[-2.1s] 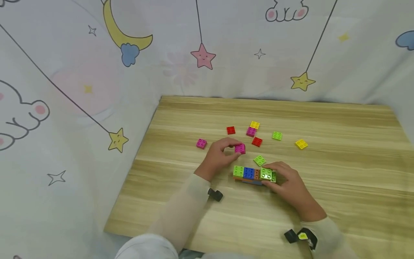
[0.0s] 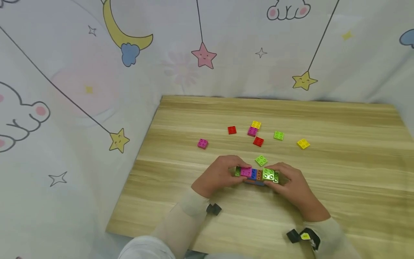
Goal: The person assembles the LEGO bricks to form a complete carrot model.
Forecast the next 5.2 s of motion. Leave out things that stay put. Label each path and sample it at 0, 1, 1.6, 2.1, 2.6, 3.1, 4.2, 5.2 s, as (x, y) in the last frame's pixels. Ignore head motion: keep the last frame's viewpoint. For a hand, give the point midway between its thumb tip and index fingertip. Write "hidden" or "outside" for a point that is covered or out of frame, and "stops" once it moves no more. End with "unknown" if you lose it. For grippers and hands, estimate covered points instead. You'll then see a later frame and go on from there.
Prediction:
magenta LEGO brick: (252, 132) (250, 133) (256, 145) (260, 158) (254, 173) stops
right hand: (259, 176) (246, 139) (248, 144) (254, 159) (247, 174) (247, 177) (249, 175) (269, 145)

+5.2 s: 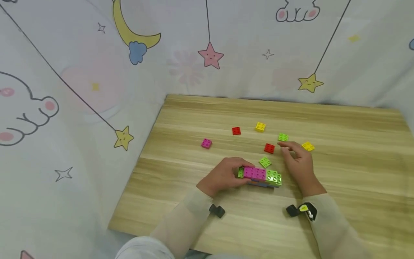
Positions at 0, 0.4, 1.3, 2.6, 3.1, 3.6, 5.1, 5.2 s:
yellow LEGO brick: (261, 127) (261, 127) (273, 144) (267, 171) stops
magenta LEGO brick: (207, 143) (207, 143) (207, 143) (207, 143) (207, 143) (207, 143) (255, 172) (255, 172)
left hand: (248, 174) (248, 175) (249, 174) (249, 174) (248, 173) (203, 138) (250, 172) (250, 172)
right hand: (274, 146) (259, 130) (268, 145) (262, 176) stops

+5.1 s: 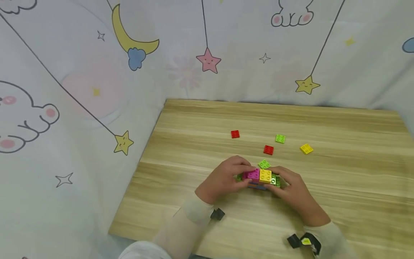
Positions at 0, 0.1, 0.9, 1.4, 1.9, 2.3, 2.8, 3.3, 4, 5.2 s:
yellow LEGO brick: (307, 149) (307, 149) (307, 149) (307, 149) (307, 149) (307, 149) (302, 152) (274, 173) stops
left hand: (249, 174) (249, 175) (250, 178) (252, 178) (252, 178) (250, 176) (250, 175) (250, 174) (250, 174) (233, 141)
right hand: (260, 178) (260, 178) (260, 178) (259, 178) (261, 176) (299, 148) (294, 153) (269, 175) (267, 177) (260, 175)

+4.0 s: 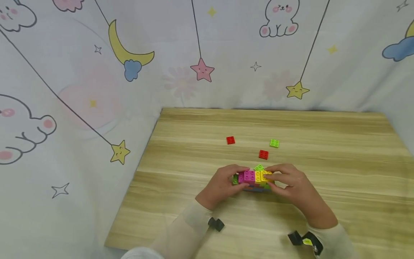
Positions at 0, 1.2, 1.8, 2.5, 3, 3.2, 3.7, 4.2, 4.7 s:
red LEGO brick: (230, 140) (230, 140) (232, 142) (243, 173) (244, 174) (244, 174) (244, 175) (244, 174) (244, 177)
left hand: (245, 178) (229, 147) (230, 142) (241, 176) (240, 178) (240, 179) (239, 180) (241, 176) (241, 183)
right hand: (261, 180) (255, 178) (255, 178) (255, 180) (255, 181) (254, 181) (254, 181) (255, 181) (265, 154)

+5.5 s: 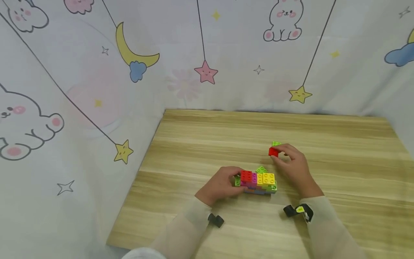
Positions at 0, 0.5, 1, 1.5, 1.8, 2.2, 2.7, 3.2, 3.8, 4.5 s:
red LEGO brick: (274, 152) (261, 175) (258, 176) stops
lime green LEGO brick: (276, 143) (276, 143) (276, 143) (276, 143) (276, 143) (276, 143) (276, 143) (276, 143) (276, 145) (278, 161)
right hand: (265, 152) (254, 177) (250, 177) (251, 178) (250, 178) (250, 177) (249, 177) (254, 174) (268, 144) (272, 161)

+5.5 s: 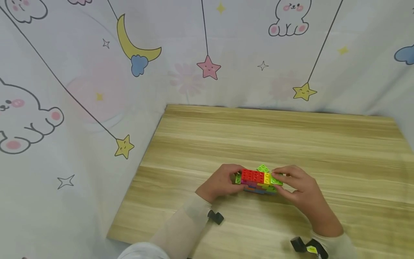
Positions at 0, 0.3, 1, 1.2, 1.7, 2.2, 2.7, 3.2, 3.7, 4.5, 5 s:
multicolored LEGO assembly: (257, 182) (257, 182) (257, 182) (257, 182) (257, 183) (257, 182) (257, 182) (257, 182) (257, 182) (261, 183) (271, 187)
yellow LEGO brick: (267, 178) (268, 178) (267, 178) (267, 178) (268, 178) (268, 178) (268, 178) (267, 179) (267, 177) (271, 179) (282, 183)
red LEGO brick: (247, 175) (248, 175) (247, 174) (247, 174) (247, 175) (247, 175) (247, 175) (247, 175) (247, 175) (250, 176) (260, 180)
red LEGO brick: (258, 176) (259, 176) (258, 177) (258, 177) (259, 177) (258, 176) (259, 177) (259, 176) (258, 176) (261, 178) (273, 181)
lime green LEGO brick: (276, 178) (277, 179) (275, 180) (277, 180) (278, 178) (278, 179) (276, 177) (274, 176) (272, 176) (280, 180) (292, 184)
left hand: (244, 180) (245, 181) (244, 180) (244, 181) (244, 181) (244, 181) (244, 181) (244, 181) (244, 181) (247, 182) (249, 171)
right hand: (268, 180) (268, 181) (266, 181) (267, 180) (269, 179) (268, 179) (268, 183) (266, 182) (266, 182) (270, 184) (275, 189)

